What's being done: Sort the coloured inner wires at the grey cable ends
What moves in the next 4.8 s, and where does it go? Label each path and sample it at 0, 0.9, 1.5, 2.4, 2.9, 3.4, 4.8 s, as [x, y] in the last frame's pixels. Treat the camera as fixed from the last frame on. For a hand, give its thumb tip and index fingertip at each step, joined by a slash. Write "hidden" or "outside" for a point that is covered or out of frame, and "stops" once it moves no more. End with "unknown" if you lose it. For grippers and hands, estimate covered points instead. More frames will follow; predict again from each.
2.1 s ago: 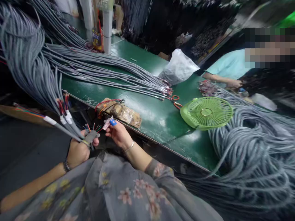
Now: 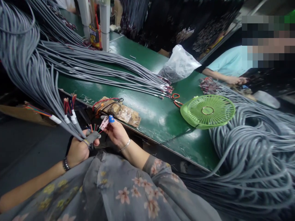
bunch of grey cables with coloured wire ends: [77, 130] [78, 134] [102, 154] [31, 165] [81, 150] [88, 148] [85, 142]
left hand: [98, 133]/[97, 138] [101, 134]/[99, 135] [107, 157]/[107, 157] [53, 154]/[51, 167] [100, 146]/[95, 153] [106, 151]/[103, 147] [103, 142]/[99, 147]
right hand: [106, 113]/[104, 121] [107, 124]/[108, 129] [102, 159]/[104, 153] [120, 145]/[113, 141] [95, 141]/[93, 137] [91, 149]/[92, 152] [92, 157]/[104, 156]

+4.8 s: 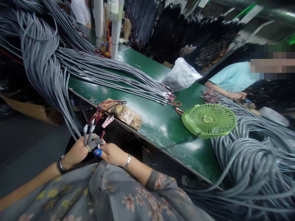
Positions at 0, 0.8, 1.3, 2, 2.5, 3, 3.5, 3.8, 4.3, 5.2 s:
bunch of grey cables with coloured wire ends: [87, 139] [95, 144] [84, 139] [87, 138] [87, 138] [86, 137] [82, 136] [83, 137] [83, 136] [80, 133]
left hand: [105, 141]/[100, 145] [107, 151]/[100, 158] [102, 140]/[95, 148] [102, 143]/[96, 148] [102, 143]/[97, 148] [104, 142]/[97, 148] [101, 140]/[95, 146] [101, 140]/[95, 146] [101, 139]/[95, 144] [98, 137]/[93, 143]
right hand: [92, 154]/[103, 155] [99, 146]/[105, 147] [98, 138]/[103, 140] [94, 136]/[100, 137] [95, 135]/[101, 137] [96, 133]/[102, 136] [107, 128]/[106, 135] [97, 137]/[103, 138] [95, 135]/[102, 137] [106, 127]/[109, 131]

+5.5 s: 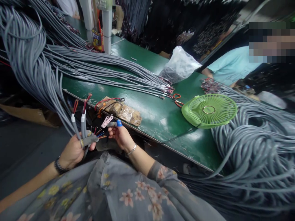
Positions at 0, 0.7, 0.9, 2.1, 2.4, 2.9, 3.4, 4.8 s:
bunch of grey cables with coloured wire ends: [80, 133] [89, 128] [89, 129] [85, 130] [84, 133] [87, 133] [85, 135] [84, 132]
left hand: [100, 137]/[92, 145] [104, 136]/[100, 139] [103, 137]/[99, 140] [104, 136]/[96, 143] [105, 134]/[97, 144] [106, 135]/[99, 143] [105, 136]/[97, 146] [104, 135]/[98, 143]
right hand: [113, 117]/[109, 127] [107, 113]/[104, 123] [110, 111]/[104, 123] [110, 112]/[104, 121] [107, 115]/[105, 122] [108, 111]/[104, 119] [112, 111]/[104, 121] [111, 109]/[103, 120]

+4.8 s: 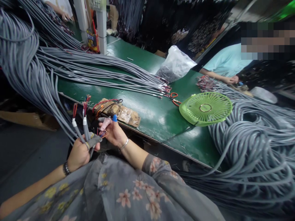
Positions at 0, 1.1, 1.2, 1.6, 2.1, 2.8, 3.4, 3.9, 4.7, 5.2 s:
bunch of grey cables with coloured wire ends: [83, 136] [81, 136] [79, 137] [79, 136] [80, 136] [78, 137] [75, 138] [86, 141] [82, 134] [83, 135]
left hand: [103, 137]/[97, 146] [100, 139]/[95, 143] [99, 139]/[95, 143] [99, 138]/[94, 140] [100, 137]/[95, 140] [97, 136]/[94, 141] [96, 137]/[93, 143] [102, 146]/[96, 151] [103, 135]/[98, 141] [103, 137]/[98, 142]
right hand: [109, 111]/[102, 122] [108, 114]/[102, 122] [107, 114]/[102, 122] [110, 115]/[104, 124] [109, 113]/[101, 121] [108, 116]/[103, 122] [104, 122]/[100, 131] [95, 139]/[100, 138] [110, 115]/[102, 126] [109, 113]/[102, 124]

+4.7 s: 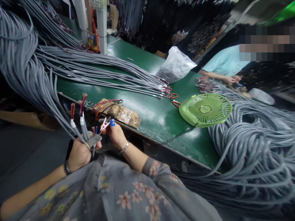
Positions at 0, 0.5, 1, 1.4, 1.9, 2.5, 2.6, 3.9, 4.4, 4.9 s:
bunch of grey cables with coloured wire ends: [82, 135] [83, 136] [90, 143] [84, 140] [83, 140] [84, 139] [85, 138] [82, 138] [83, 139] [81, 133]
left hand: [103, 137]/[97, 142] [103, 138]/[97, 143] [105, 148]/[101, 155] [102, 143]/[98, 148] [101, 142]/[96, 146] [103, 142]/[97, 147] [103, 143]/[97, 149] [101, 141]/[96, 147] [101, 142]/[96, 147] [102, 137]/[95, 145]
right hand: [110, 116]/[102, 127] [109, 114]/[101, 125] [97, 142]/[101, 140] [100, 137]/[101, 136] [98, 138]/[103, 139] [96, 136]/[102, 138] [96, 137]/[101, 138] [100, 134]/[103, 136] [94, 139]/[101, 140] [105, 119]/[102, 129]

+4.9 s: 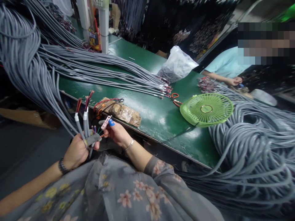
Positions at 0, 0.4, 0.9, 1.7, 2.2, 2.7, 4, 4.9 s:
bunch of grey cables with coloured wire ends: [83, 131] [86, 128] [85, 134] [86, 132] [91, 141] [87, 140] [84, 133] [83, 132]
left hand: [103, 135]/[96, 143] [107, 132]/[100, 139] [104, 136]/[98, 146] [105, 136]/[99, 140] [107, 146]/[101, 153] [104, 144]/[99, 150] [103, 138]/[98, 143] [104, 136]/[97, 139]
right hand: [106, 117]/[103, 127] [108, 112]/[102, 122] [109, 113]/[104, 124] [110, 112]/[103, 121] [98, 139]/[103, 138] [99, 139]/[103, 138] [110, 112]/[104, 124] [110, 113]/[103, 122]

